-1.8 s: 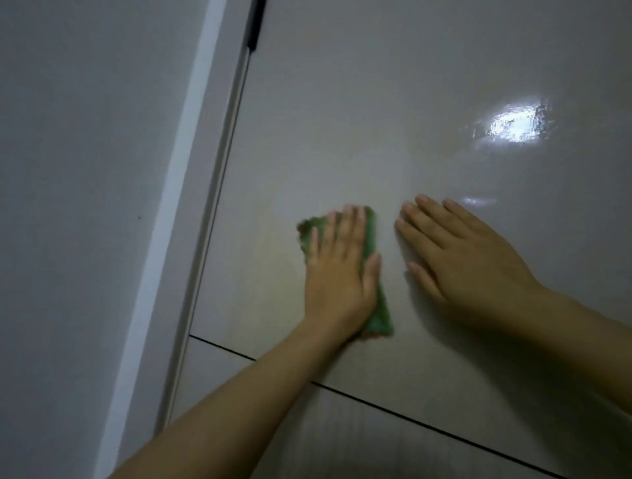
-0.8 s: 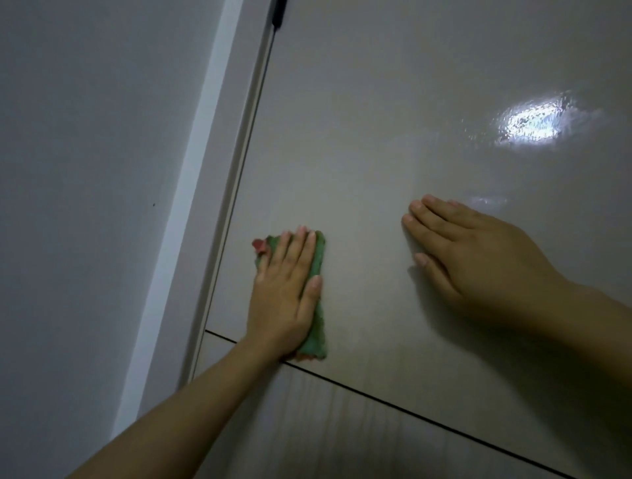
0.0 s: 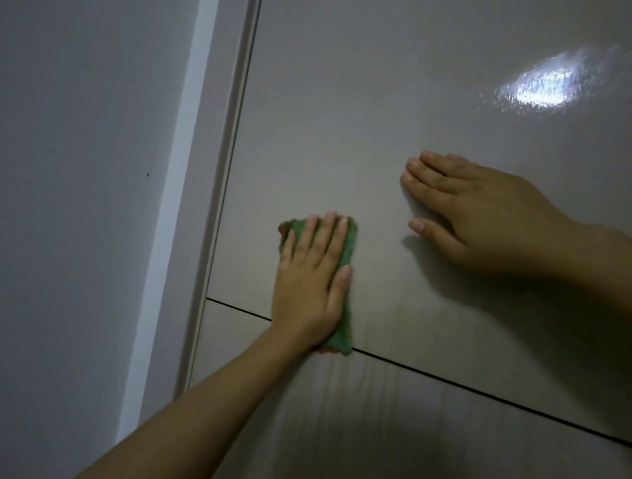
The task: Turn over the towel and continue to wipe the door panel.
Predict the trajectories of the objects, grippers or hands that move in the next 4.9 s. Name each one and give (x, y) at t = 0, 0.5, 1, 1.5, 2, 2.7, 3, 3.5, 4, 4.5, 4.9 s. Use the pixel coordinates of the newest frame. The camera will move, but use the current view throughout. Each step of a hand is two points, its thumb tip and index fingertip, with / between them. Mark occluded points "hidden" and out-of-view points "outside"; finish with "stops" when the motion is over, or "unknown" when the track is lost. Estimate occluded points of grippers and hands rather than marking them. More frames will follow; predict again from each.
green and red cleaning towel: (318, 281) (335, 252) (404, 239) (520, 225) outside outside outside outside outside outside outside
left hand: (343, 263)/(336, 217) (364, 230)/(356, 184) (437, 217)/(419, 169) (571, 204)/(549, 145) outside outside outside outside outside outside outside
right hand: (412, 216)/(400, 158) (455, 197)/(437, 147) (621, 217)/(567, 176) outside outside outside outside unknown

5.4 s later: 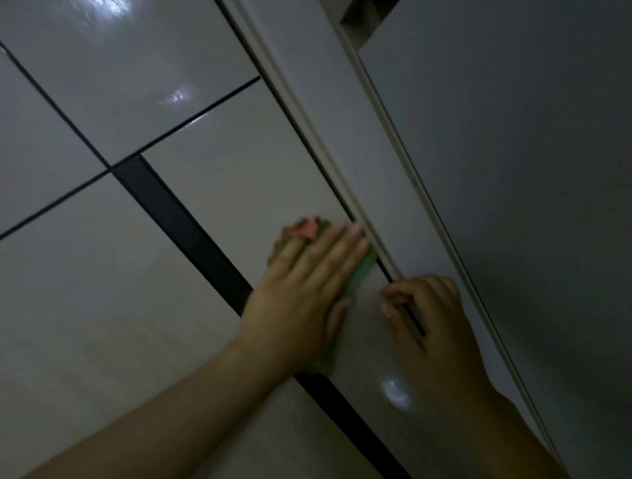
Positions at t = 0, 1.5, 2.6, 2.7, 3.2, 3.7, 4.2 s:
green and red cleaning towel: (314, 288) (383, 367) (296, 320) (262, 286) (75, 300) (27, 386) outside
left hand: (349, 284)/(353, 232) (420, 376)/(424, 326) (219, 462)/(171, 403) (202, 458)/(132, 412) outside/(48, 448) outside outside
right hand: (385, 300)/(381, 293) (439, 367)/(449, 331) (263, 299)/(281, 245) (225, 268)/(247, 210) (24, 312)/outside (7, 391)/outside outside

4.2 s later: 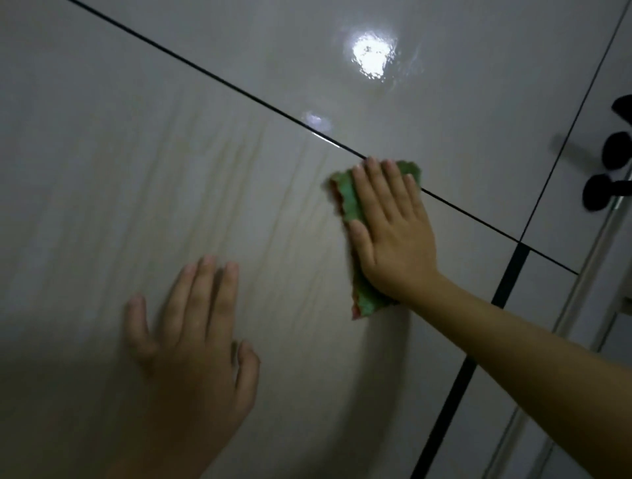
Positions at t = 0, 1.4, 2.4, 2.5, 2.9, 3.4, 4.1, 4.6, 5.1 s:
green and red cleaning towel: (381, 234) (121, 163) outside outside (15, 55) (69, 120) (234, 227) (305, 223) (345, 246)
left hand: (244, 344)/(225, 268) outside outside outside outside outside (67, 301)/(33, 235) (138, 305)/(75, 242) (213, 327)/(180, 262)
right hand: (352, 215)/(363, 167) (85, 164)/(63, 95) outside outside outside (3, 114)/(12, 35) (205, 227)/(198, 172) (275, 206)/(298, 156) (327, 222)/(362, 188)

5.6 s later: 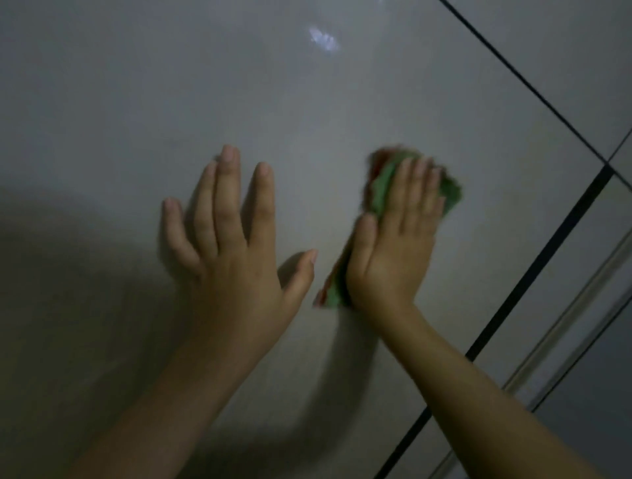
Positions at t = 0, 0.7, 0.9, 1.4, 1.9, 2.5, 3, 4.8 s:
green and red cleaning towel: (394, 228) (465, 282) (420, 281) (489, 320) (513, 346) (541, 215) (502, 282) hidden
left hand: (306, 245)/(254, 165) (314, 245)/(251, 168) (342, 256)/(294, 184) (446, 287)/(452, 233) (452, 293)/(456, 240) (471, 245)/(480, 184) (463, 252)/(470, 193) unknown
right hand: (373, 211)/(411, 165) (455, 256)/(491, 226) (393, 269)/(416, 227) (463, 306)/(486, 273) (500, 324)/(527, 305) (538, 185)/(577, 153) (486, 258)/(507, 227) unknown

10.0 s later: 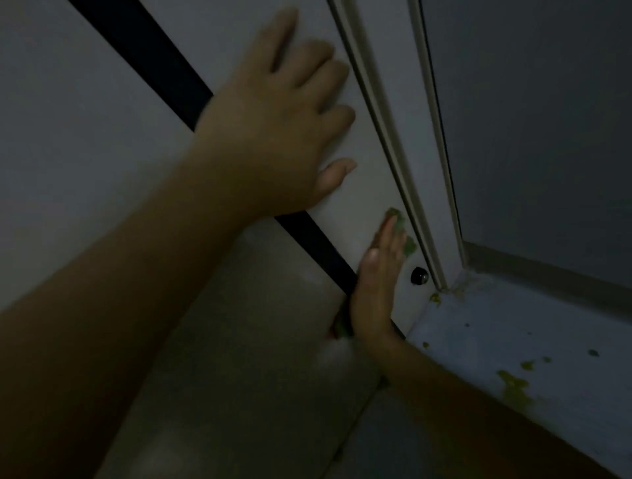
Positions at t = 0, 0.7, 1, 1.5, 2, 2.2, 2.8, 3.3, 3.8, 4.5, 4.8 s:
green and red cleaning towel: hidden (265, 169) (274, 242) (232, 290) (128, 361) (168, 317) (114, 356) (101, 403) outside hidden outside

